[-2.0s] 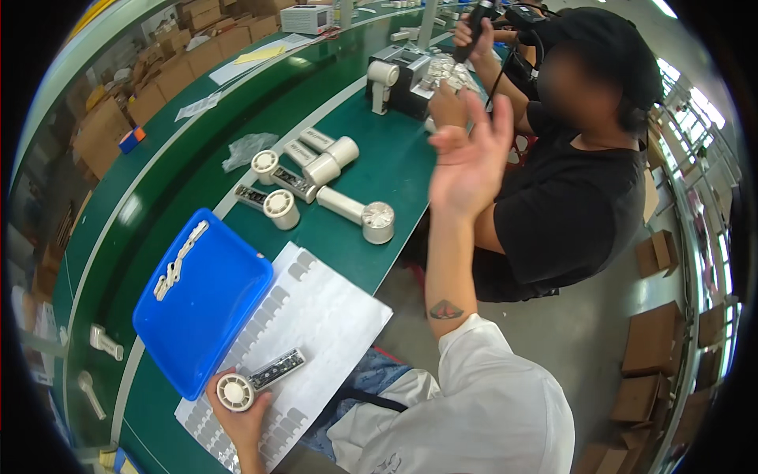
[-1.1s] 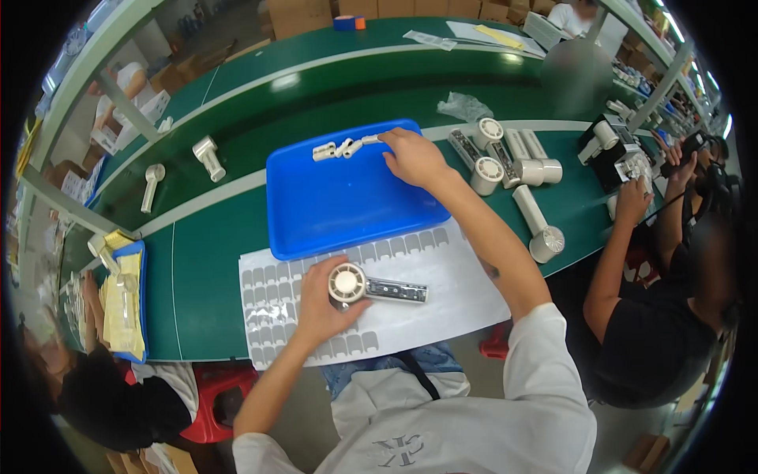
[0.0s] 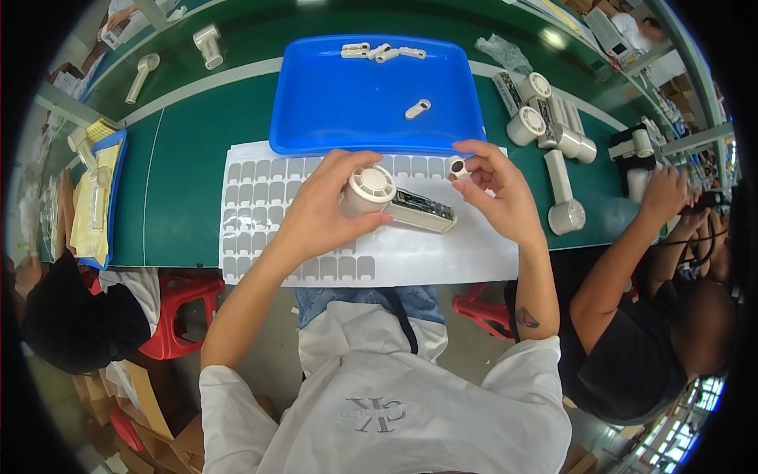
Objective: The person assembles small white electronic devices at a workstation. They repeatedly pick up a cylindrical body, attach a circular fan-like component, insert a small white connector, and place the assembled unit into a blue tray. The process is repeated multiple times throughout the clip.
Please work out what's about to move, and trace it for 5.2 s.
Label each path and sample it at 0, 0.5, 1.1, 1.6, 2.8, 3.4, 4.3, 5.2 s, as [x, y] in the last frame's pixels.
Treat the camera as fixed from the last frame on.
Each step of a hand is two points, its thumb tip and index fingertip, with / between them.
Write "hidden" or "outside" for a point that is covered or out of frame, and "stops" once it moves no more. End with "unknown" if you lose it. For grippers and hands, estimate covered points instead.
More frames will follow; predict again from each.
white handheld fan: [397, 201] [400, 203] [404, 188] [402, 188] [417, 212] [413, 198] [275, 187] [413, 238]
small white button cover: [459, 168] [420, 197] [422, 183] [418, 182] [422, 222] [414, 207] hidden hidden
left hand: [383, 218]/[379, 161] [394, 221]/[402, 182] [399, 198]/[412, 173] [395, 199]/[413, 176] [406, 227]/[407, 195] [408, 217]/[404, 181] [221, 176]/[274, 149] [425, 251]/[426, 225]
right hand: [459, 184]/[456, 153] [434, 206]/[425, 189] [437, 193]/[430, 175] [432, 195]/[429, 182] [422, 232]/[420, 195] [437, 217]/[451, 158] [375, 277]/[365, 260] [455, 239]/[484, 168]

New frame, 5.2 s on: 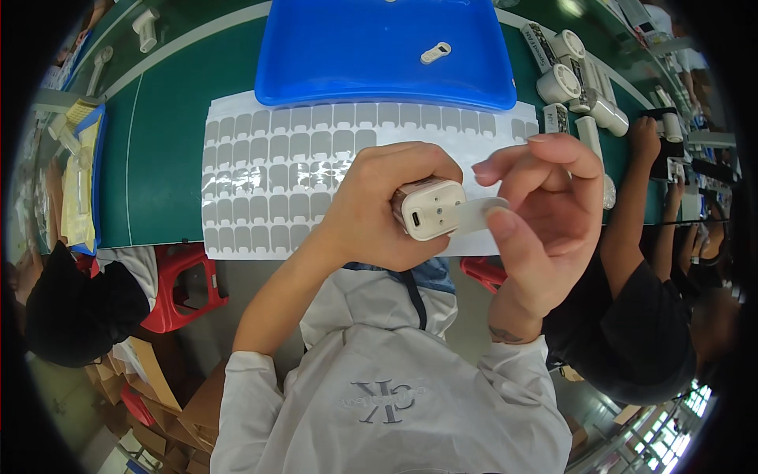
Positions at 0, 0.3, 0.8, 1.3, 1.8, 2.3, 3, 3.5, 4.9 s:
white handheld fan: [429, 207] [425, 215] [425, 215] [422, 212] [422, 210] [420, 211] outside outside outside
white handheld fan: [555, 121] [555, 121] [555, 121] [555, 121] [555, 121] [555, 121] [555, 121] [555, 121] [400, 141]
gray sticker: [477, 214] [452, 226] [453, 227] [449, 223] [443, 218] [437, 215] outside hidden hidden
left hand: [443, 223]/[446, 192] [456, 227]/[451, 193] [458, 227]/[453, 192] [456, 230]/[450, 191] [459, 223]/[449, 191] [454, 225]/[448, 192] outside outside [373, 183]/[362, 109]
right hand: [491, 220]/[535, 127] [460, 230]/[502, 156] [459, 233]/[500, 166] [457, 230]/[492, 166] [455, 223]/[483, 162] [465, 213]/[463, 169] [475, 211]/[473, 191] [539, 219]/[553, 202] [442, 59]/[431, 45]

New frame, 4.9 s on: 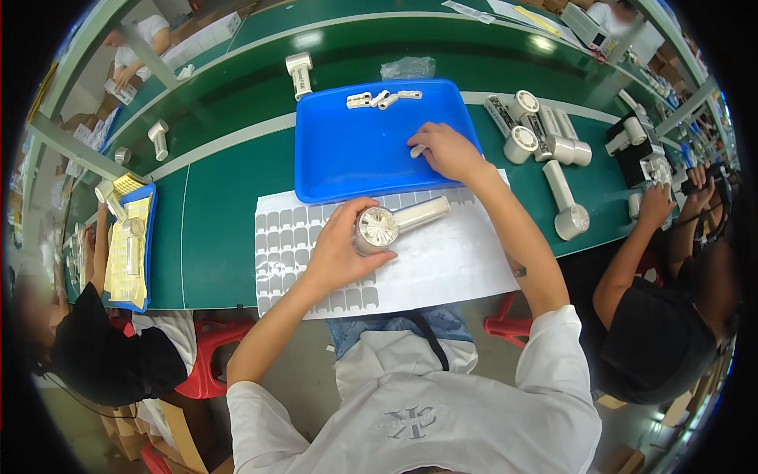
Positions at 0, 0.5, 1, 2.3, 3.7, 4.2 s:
white handheld fan: [398, 223] [405, 223] [400, 218] [415, 232] [430, 255] [433, 250]
small white button cover: [418, 149] [448, 193] [459, 198] [429, 227] [430, 264] [429, 263]
left hand: [388, 256]/[372, 203] [404, 256]/[386, 198] [382, 217]/[368, 203] [407, 243]/[413, 217] [411, 266]/[416, 250] [422, 268]/[420, 242]
right hand: [426, 151]/[416, 142] [449, 200]/[443, 180] [463, 209]/[459, 189] [442, 234]/[433, 220] [432, 272]/[427, 237] [432, 272]/[428, 240]

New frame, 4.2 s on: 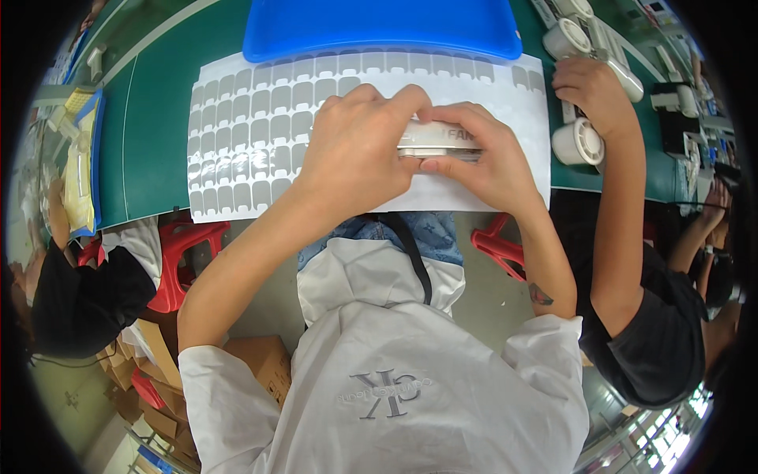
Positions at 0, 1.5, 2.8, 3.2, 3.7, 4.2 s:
white handheld fan: [434, 137] [292, 103] [307, 132] [342, 137] [321, 140] [319, 139]
gray sticker: [537, 82] hidden [531, 79] [442, 97] [432, 111] [494, 85]
left hand: [415, 158]/[417, 118] [276, 107]/[287, 48] [314, 111]/[314, 65] [394, 128]/[363, 75] [370, 126]/[333, 83] [366, 120]/[341, 76]
right hand: [429, 165]/[429, 118] [520, 85]/[524, 79] [529, 97]/[547, 82] [467, 173]/[462, 109] [475, 132]/[499, 68] [514, 109]/[542, 63]

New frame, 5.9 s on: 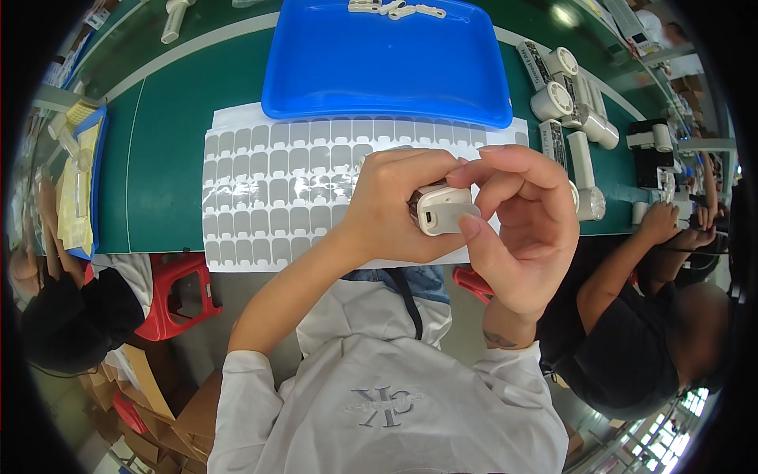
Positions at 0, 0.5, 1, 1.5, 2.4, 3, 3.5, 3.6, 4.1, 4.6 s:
white handheld fan: [439, 209] [439, 210] [439, 208] [430, 201] outside outside outside stops
white handheld fan: [554, 148] [554, 148] [554, 148] [554, 148] [554, 148] [554, 148] [554, 148] [556, 178] [552, 209] [408, 222]
gray sticker: [455, 217] [453, 216] [449, 211] [438, 203] outside hidden hidden hidden hidden hidden
left hand: [462, 217]/[468, 168] [468, 221]/[455, 189] [469, 219]/[456, 187] [454, 217]/[450, 193] outside outside [347, 90]/[359, 59] [332, 115]/[343, 82] [408, 276]/[443, 170] [382, 265]/[410, 184]
right hand: [460, 222]/[486, 148] [459, 221]/[485, 148] [458, 217]/[481, 146] [463, 200]/[467, 152] [462, 194]/[460, 183] [473, 191]/[471, 185] [535, 218]/[563, 186] [533, 216]/[561, 181] [515, 259]/[571, 201] [410, 257]/[411, 212]

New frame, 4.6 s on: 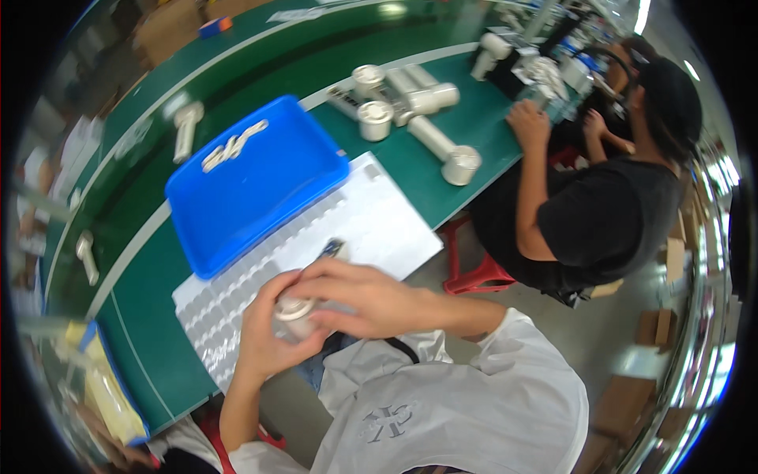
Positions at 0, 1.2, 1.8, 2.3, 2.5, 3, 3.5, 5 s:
white handheld fan: [307, 296] [289, 268] [297, 261] [300, 247] [299, 253] [285, 259] [293, 254] [316, 275]
small white button cover: [255, 128] [248, 130] [248, 140] [319, 204] [382, 312] [303, 243] [298, 242] [317, 283]
left hand: [320, 331]/[294, 272] [286, 296]/[278, 272] [287, 290]/[282, 256] [285, 273]/[284, 243] [284, 275]/[286, 244] [313, 276]/[294, 239] [299, 268]/[291, 239] [314, 286]/[303, 270]
right hand: [322, 316]/[298, 290] [257, 146]/[248, 134] [256, 154]/[250, 147] [337, 191]/[337, 186] [416, 315]/[406, 274] [321, 245]/[319, 229] [322, 241]/[307, 231] [330, 282]/[306, 259]

